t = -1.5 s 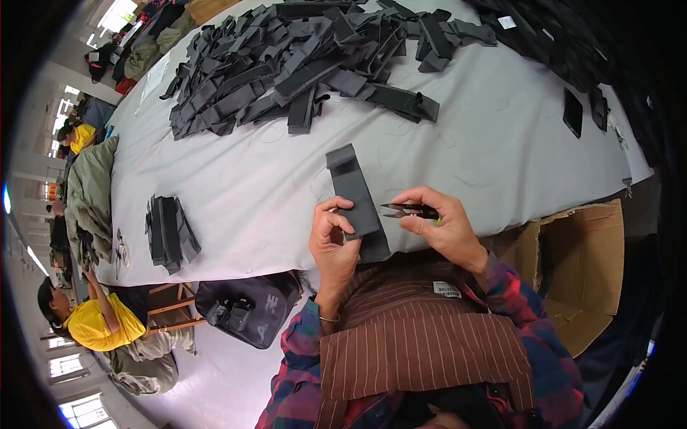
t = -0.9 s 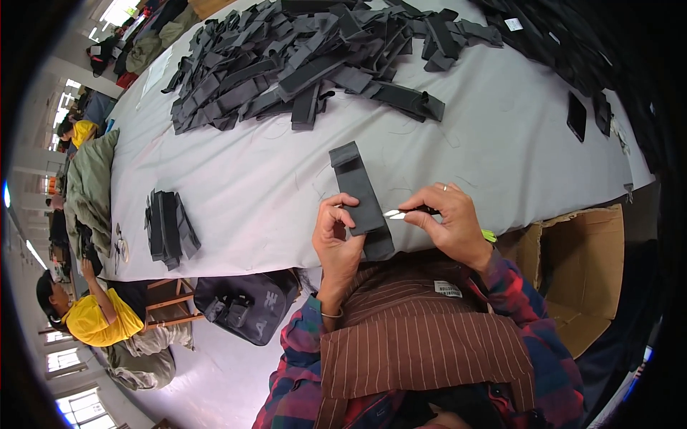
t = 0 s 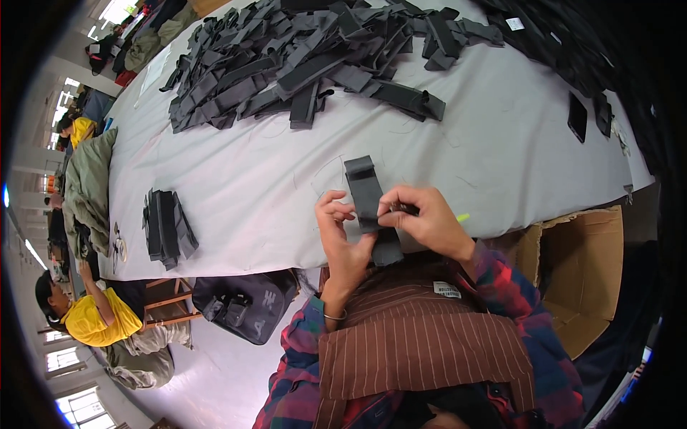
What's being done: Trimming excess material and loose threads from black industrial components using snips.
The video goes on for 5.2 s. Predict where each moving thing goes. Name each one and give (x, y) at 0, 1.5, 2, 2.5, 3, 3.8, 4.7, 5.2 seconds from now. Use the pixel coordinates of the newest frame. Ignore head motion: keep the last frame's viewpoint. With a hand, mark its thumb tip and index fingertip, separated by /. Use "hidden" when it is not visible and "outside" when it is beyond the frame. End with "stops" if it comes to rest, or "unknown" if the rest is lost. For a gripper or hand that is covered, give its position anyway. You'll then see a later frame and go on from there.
black thread snips with neon yellow cord: (401, 208) (411, 197) (385, 213) (401, 210) (396, 205) (389, 223) hidden hidden
black and gray fabric strap: (370, 207) (365, 197) (374, 198) (357, 199) (351, 208) (337, 217) (327, 226) (330, 226)
left hand: (373, 228)/(356, 215) (375, 223)/(354, 189) (382, 226)/(358, 185) (374, 231)/(363, 194) (376, 234)/(372, 211) (364, 232)/(355, 204) (353, 228)/(343, 243) (361, 227)/(349, 242)
right hand: (381, 224)/(379, 215) (403, 203)/(403, 189) (384, 218)/(385, 206) (394, 219)/(394, 207) (386, 211)/(384, 196) (393, 225)/(398, 223) (374, 237)/(376, 227) (374, 228)/(374, 218)

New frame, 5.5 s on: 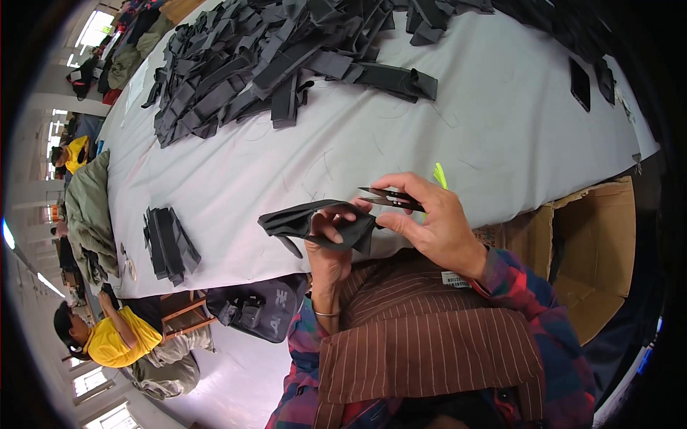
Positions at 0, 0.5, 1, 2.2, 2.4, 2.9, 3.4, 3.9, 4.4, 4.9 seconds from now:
black thread snips with neon yellow cord: (393, 199) (386, 203) (400, 194) (404, 218) (421, 204) (402, 216) (399, 215) (405, 213) (434, 209) (385, 198)
black and gray fabric strap: (318, 223) (338, 215) (357, 226) (359, 213) (364, 215) (366, 219) (366, 218) (365, 219) (355, 217) (371, 222)
left hand: (344, 235)/(337, 241) (347, 241)/(347, 199) (341, 211)/(335, 181) (371, 198)/(354, 181) (368, 200)/(354, 183) (364, 210)/(354, 185) (365, 210)/(356, 185) (361, 212)/(351, 185) (341, 205)/(338, 184) (369, 218)/(349, 179)
right hand: (382, 217)/(380, 187) (373, 235)/(355, 191) (386, 207)/(384, 202) (398, 229)/(396, 213) (420, 212)/(417, 196) (406, 222)/(404, 212) (409, 220)/(407, 213) (404, 219)/(406, 205) (415, 224)/(414, 218) (391, 198)/(384, 187)

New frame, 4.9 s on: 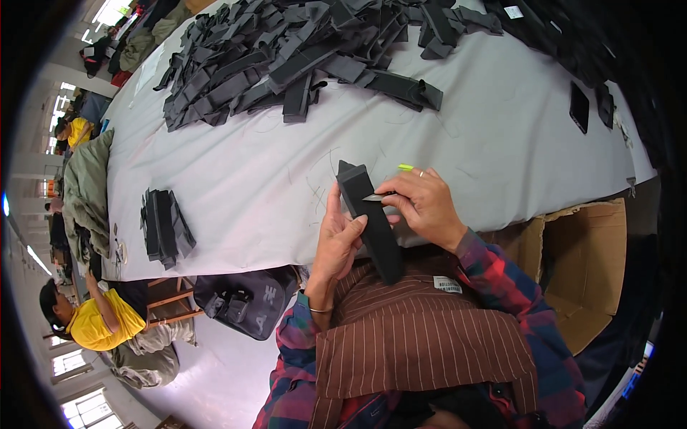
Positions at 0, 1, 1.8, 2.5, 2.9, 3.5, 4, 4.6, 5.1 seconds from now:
black thread snips with neon yellow cord: (384, 197) (376, 197) (386, 190) (397, 171) (437, 105) (437, 131) (405, 171) (311, 235) (404, 153)
black and gray fabric strap: (369, 219) (364, 237) (356, 216) (354, 207) (250, 229) (196, 217) (164, 223) (197, 207) (186, 205)
black and gray fabric strap: (405, 88) (405, 88) (405, 88) (405, 88) (405, 90) (388, 115) (363, 139) stops
left hand: (368, 214)/(351, 177) (362, 234)/(358, 202) (335, 218)/(337, 189) (339, 210)/(334, 183) (249, 208)/(256, 181) (197, 203)/(196, 198) (153, 207)/(159, 180) (195, 181)/(201, 149) (188, 187)/(175, 176)
right hand: (390, 198)/(384, 187) (369, 206)/(368, 199) (373, 217)/(368, 189) (388, 183)/(374, 172) (427, 112)/(428, 100) (424, 138)/(427, 126) (392, 180)/(388, 158) (305, 242)/(298, 234) (391, 168)/(391, 139)

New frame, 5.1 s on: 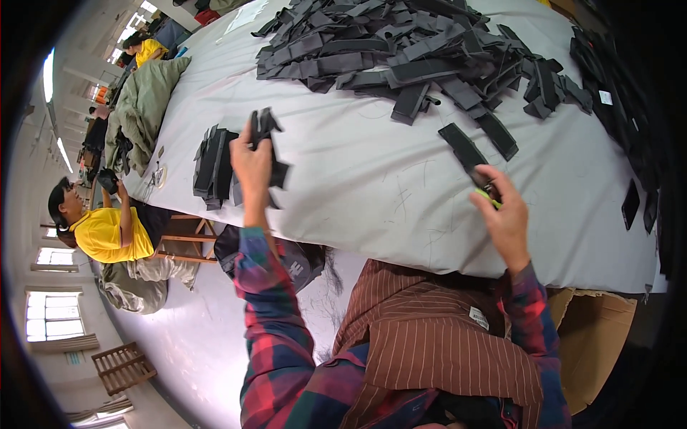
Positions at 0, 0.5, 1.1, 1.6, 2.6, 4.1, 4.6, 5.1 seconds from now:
black thread snips with neon yellow cord: (488, 190) (490, 179) (465, 224) (460, 160) (463, 167) (454, 189) (441, 226) (458, 203)
black and gray fabric strap: (266, 156) (231, 168) stops
black and gray fabric strap: (470, 161) (473, 161) (447, 194) (446, 204) (439, 200) (428, 215) (422, 218) (431, 228)
left hand: (265, 139)/(253, 124) (346, 161)/(349, 148) (431, 175)/(442, 161) (448, 206)/(445, 173) (431, 182)/(446, 181) (428, 197)/(420, 189) (399, 189)/(425, 194) (407, 199)/(434, 204)
right hand: (473, 199)/(481, 173) (480, 192)/(495, 165) (454, 231)/(453, 216) (467, 166)/(463, 154) (460, 169)/(461, 162) (444, 193)/(443, 189) (440, 229)/(440, 217) (457, 203)/(457, 198)

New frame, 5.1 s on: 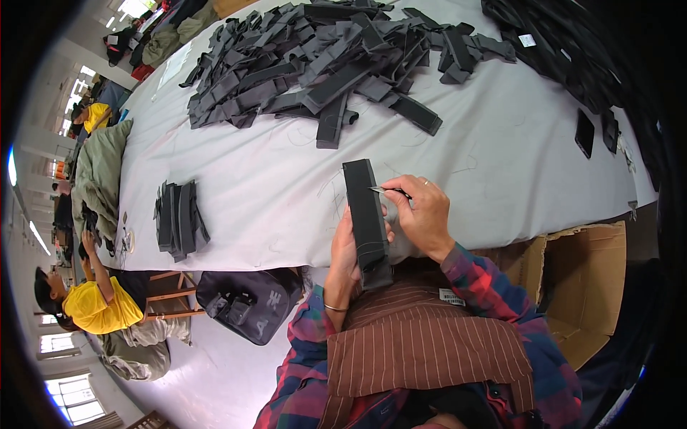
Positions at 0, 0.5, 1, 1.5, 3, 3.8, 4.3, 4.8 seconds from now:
black thread snips with neon yellow cord: (392, 192) (399, 186) (388, 188) (395, 179) (403, 213) (419, 175) (420, 171) (397, 212)
black and gray fabric strap: (367, 223) (358, 223) (363, 223) (376, 234) (364, 269) (380, 221) (378, 203) (371, 204)
left hand: (343, 203)/(372, 200) (327, 201)/(369, 211) (334, 199)/(376, 214) (364, 216)/(367, 188) (360, 253)/(385, 235) (367, 208)/(386, 206) (388, 256)/(387, 215) (386, 251)/(379, 205)
right hand: (390, 192)/(389, 187) (394, 189)/(394, 183) (388, 192)/(389, 184) (396, 181)/(395, 171) (410, 216)/(406, 210) (403, 187)/(404, 192) (408, 177)/(411, 161) (398, 218)/(392, 206)

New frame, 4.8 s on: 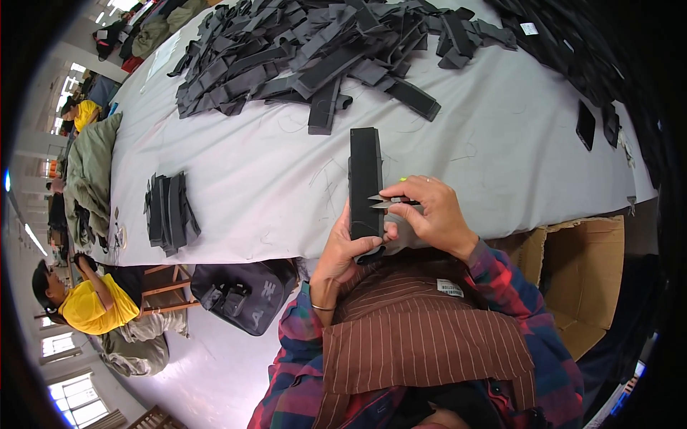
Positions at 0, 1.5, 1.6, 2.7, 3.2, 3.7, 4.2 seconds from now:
black thread snips with neon yellow cord: (393, 202) (382, 220) (384, 218) (408, 200) (406, 198) (408, 182) (418, 163)
black and gray fabric strap: (366, 193) (356, 191) (357, 190) (360, 193) (364, 194) (376, 203) (371, 196)
left hand: (382, 242)/(374, 193) (381, 228)/(377, 201) (381, 228)/(378, 202) (357, 210)/(375, 200) (370, 217)/(380, 209) (378, 222)/(381, 204) (368, 220)/(373, 212)
right hand: (395, 208)/(388, 195) (384, 220)/(383, 209) (383, 219)/(383, 209) (405, 207)/(400, 192) (401, 207)/(395, 192) (395, 190)/(392, 185) (397, 168)/(396, 157)

